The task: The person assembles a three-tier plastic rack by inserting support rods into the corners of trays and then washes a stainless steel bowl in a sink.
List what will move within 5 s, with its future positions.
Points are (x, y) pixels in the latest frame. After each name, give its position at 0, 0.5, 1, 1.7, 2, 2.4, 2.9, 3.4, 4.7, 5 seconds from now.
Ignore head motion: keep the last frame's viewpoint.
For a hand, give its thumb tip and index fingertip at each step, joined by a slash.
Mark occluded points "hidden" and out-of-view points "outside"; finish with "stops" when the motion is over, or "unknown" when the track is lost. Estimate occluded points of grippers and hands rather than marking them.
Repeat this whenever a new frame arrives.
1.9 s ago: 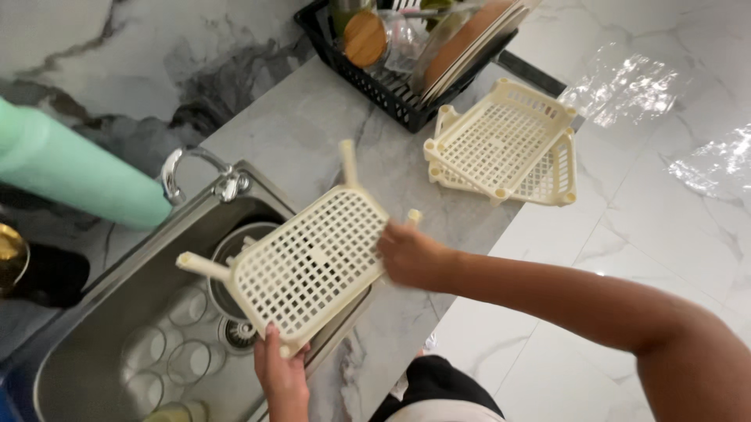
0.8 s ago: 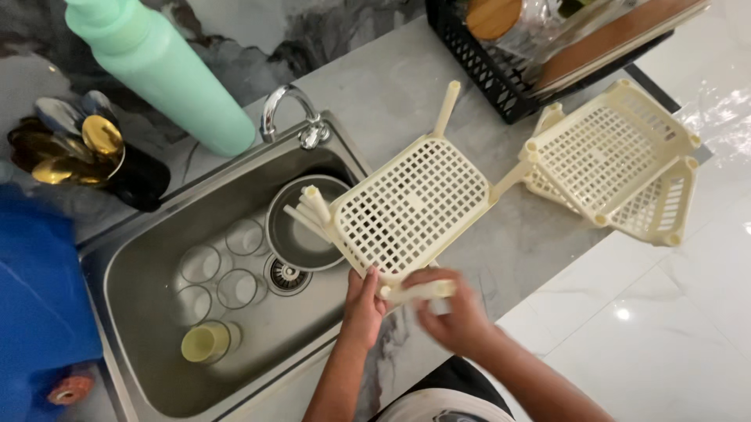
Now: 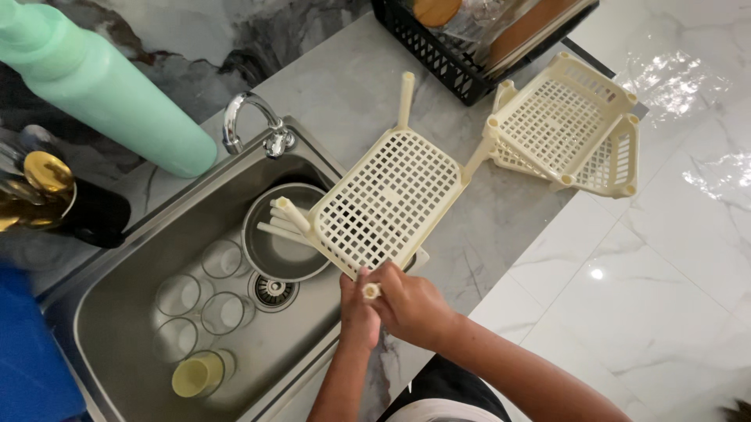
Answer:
cream plastic tray with corner rods: (387, 199) (390, 200) (386, 199) (390, 199) (390, 193) (389, 187) (379, 188) (361, 189) (338, 167) (368, 185)
cream plastic tray with short feet: (559, 120) (559, 120) (559, 120) (559, 120) (559, 120) (559, 120) (559, 120) (559, 120) (559, 120) (557, 149)
single cream support rod: (371, 290) (368, 277) hidden hidden hidden hidden (356, 282) (380, 288) (402, 238) (416, 245)
left hand: (365, 275)/(366, 275) (371, 266)/(363, 266) (375, 263)/(374, 265) (347, 266)/(361, 255) (353, 268)/(363, 268) (351, 275)/(369, 257) (346, 266)/(351, 260) (346, 277)/(339, 268) (351, 253)/(339, 238) (389, 260)/(370, 241)
right hand: (372, 304)/(375, 291) (376, 303)/(365, 306) (396, 315)/(373, 303) (406, 295)/(408, 303) (410, 291)/(408, 297) (378, 300)/(370, 283) (389, 300)/(385, 291) (403, 308)/(406, 306) (525, 195)/(534, 162) (533, 217)/(536, 183)

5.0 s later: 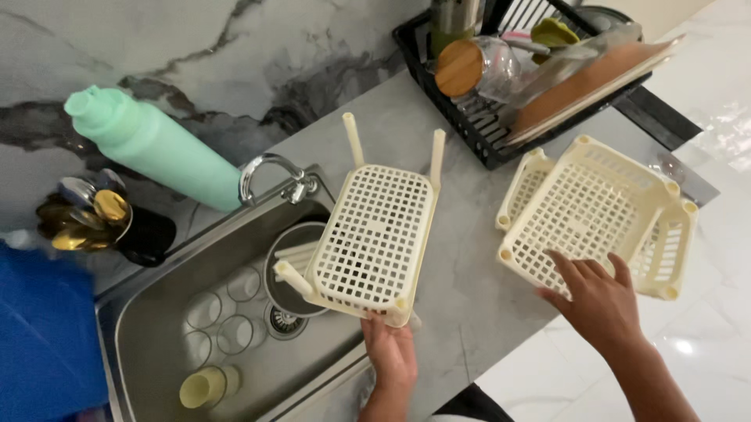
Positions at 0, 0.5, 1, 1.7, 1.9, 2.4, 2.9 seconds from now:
cream plastic tray with corner rods: (374, 237) (390, 250) (393, 278) (351, 362) stops
cream plastic tray with short feet: (587, 220) (588, 199) (591, 166) (457, 304) (433, 311) (441, 301) (435, 305)
single cream support rod: (401, 309) (405, 339) (350, 365) hidden hidden hidden hidden
left hand: (374, 319)/(366, 293) (382, 337)/(388, 322) (327, 346)/(333, 330) (203, 403)/(235, 333) (250, 361)/(269, 322) (266, 355)/(282, 324) (278, 356)/(290, 315)

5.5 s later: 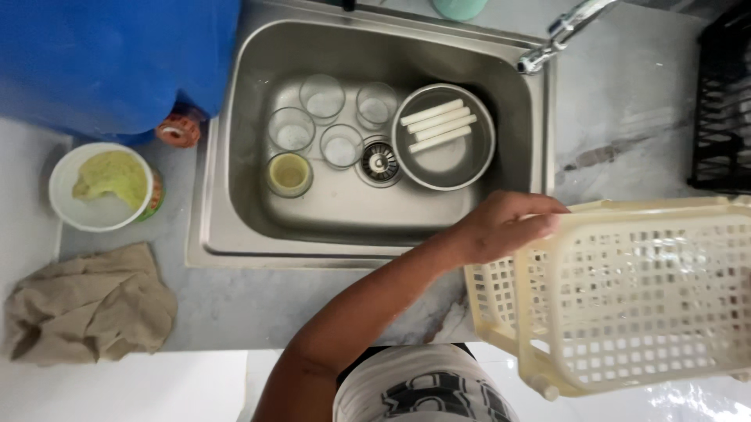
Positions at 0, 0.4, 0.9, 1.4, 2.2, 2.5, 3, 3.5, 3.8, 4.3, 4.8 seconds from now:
cream plastic tray with corner rods: (552, 281) (599, 278) (581, 285) (598, 279) (646, 296) (642, 291) (652, 308) (647, 305) (677, 308) (701, 309) (749, 317)
cream plastic tray with short feet: (657, 295) (636, 289) (591, 288) (589, 283) (614, 300) (634, 298) (646, 319) (626, 319) (641, 325) (657, 319) (710, 312)
left hand: (550, 227)/(567, 222) (523, 228)/(543, 224) (499, 211)/(508, 220) (518, 205)/(519, 224) (518, 209)/(511, 216) (549, 212)/(539, 218) (555, 237)/(530, 234) (542, 250)/(511, 248) (529, 242)/(501, 238) outside/(717, 224) outside/(718, 237)

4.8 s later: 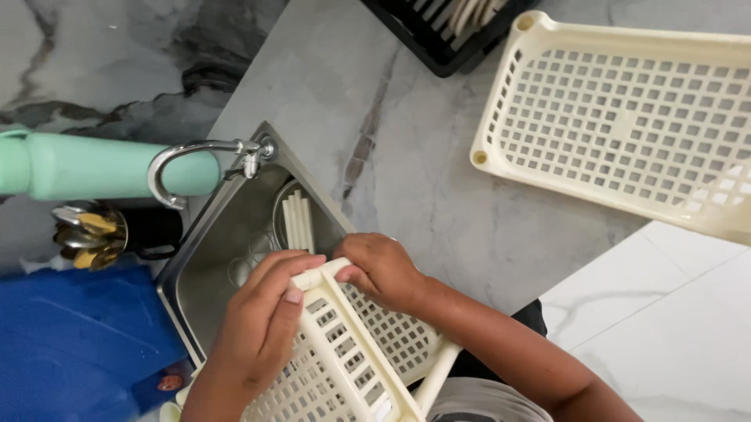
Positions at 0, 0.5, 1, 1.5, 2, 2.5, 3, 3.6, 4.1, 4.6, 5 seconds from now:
cream plastic tray with corner rods: (370, 340) (326, 385) (296, 399) (323, 350) (328, 356) (360, 268) (256, 398) outside outside (154, 416) outside
cream plastic tray with short feet: (311, 375) outside outside (287, 395) (294, 395) (377, 266) (220, 388) outside outside outside outside
left hand: (292, 293)/(319, 266) (226, 366)/(280, 323) (229, 367)/(272, 330) (292, 295)/(315, 276) (306, 299)/(320, 276) (179, 360)/(177, 328) (198, 365)/(222, 331) (170, 400)/(215, 356) outside/(197, 372) outside/(187, 406) outside/(193, 380)
right hand: (342, 281)/(337, 273) (305, 332)/(323, 312) (289, 323)/(308, 332) (343, 251)/(320, 266) (333, 252)/(350, 276) (382, 161)/(386, 170) (184, 337)/(202, 302) (146, 384)/(187, 343) outside/(146, 401) outside outside

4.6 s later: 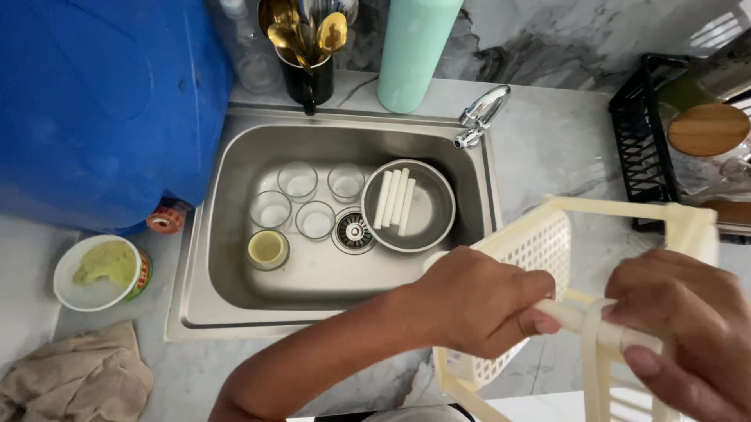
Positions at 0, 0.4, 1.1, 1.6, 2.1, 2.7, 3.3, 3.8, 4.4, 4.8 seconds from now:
cream plastic tray with corner rods: (507, 293) (510, 325) (548, 284) (547, 292) (544, 287) (552, 278) (570, 284) (553, 230) (521, 216) (530, 222)
cream plastic tray with short feet: (651, 328) (672, 350) (634, 285) (672, 269) (696, 280) (668, 287) (667, 289) (639, 196) (613, 190) (625, 196)
left hand: (553, 328)/(527, 307) (564, 297)/(553, 290) (529, 319)/(533, 304) (577, 314)/(565, 310) (605, 325)/(585, 310) (556, 354)/(565, 329) (526, 336)/(530, 308) (530, 189)/(521, 154) (600, 328)/(597, 319) (629, 333)/(599, 332)
right hand: (631, 359)/(611, 324) (634, 302)/(594, 304) (561, 199)/(558, 177) (609, 312)/(599, 283) (666, 311)/(640, 300) (688, 380)/(644, 343) (600, 356)/(597, 380) (722, 361)/(747, 326) outside/(723, 349) (655, 315)/(650, 345)

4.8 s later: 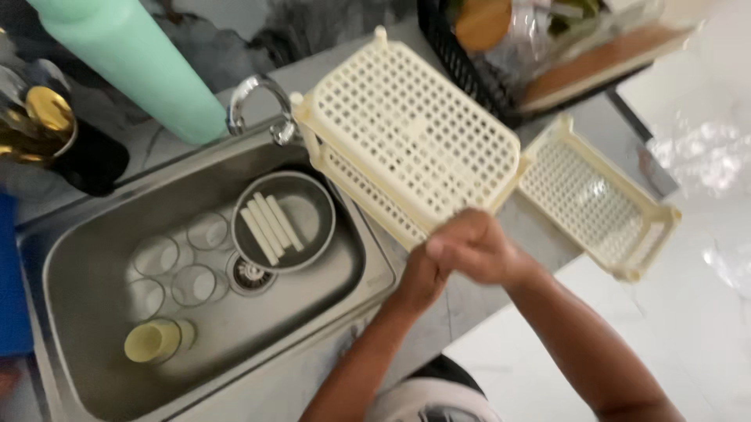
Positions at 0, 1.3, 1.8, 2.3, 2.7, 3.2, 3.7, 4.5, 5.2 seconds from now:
cream plastic tray with corner rods: (387, 182) (431, 199) (425, 207) stops
cream plastic tray with short feet: (413, 131) (461, 160) stops
cream plastic lattice tray: (593, 197) hidden hidden (535, 170) stops
bunch of cream support rods: (270, 227) (270, 227) (274, 206) (275, 198) (263, 219) (237, 206) (271, 192) (287, 195) (276, 192)
left hand: (467, 260)/(457, 266) (450, 284)/(438, 253) (309, 213)/(262, 211) (305, 209)/(288, 203) (298, 232)/(279, 205) (258, 208)/(258, 197) (287, 189)/(282, 175) (308, 209)/(285, 180) (294, 196)/(283, 185)

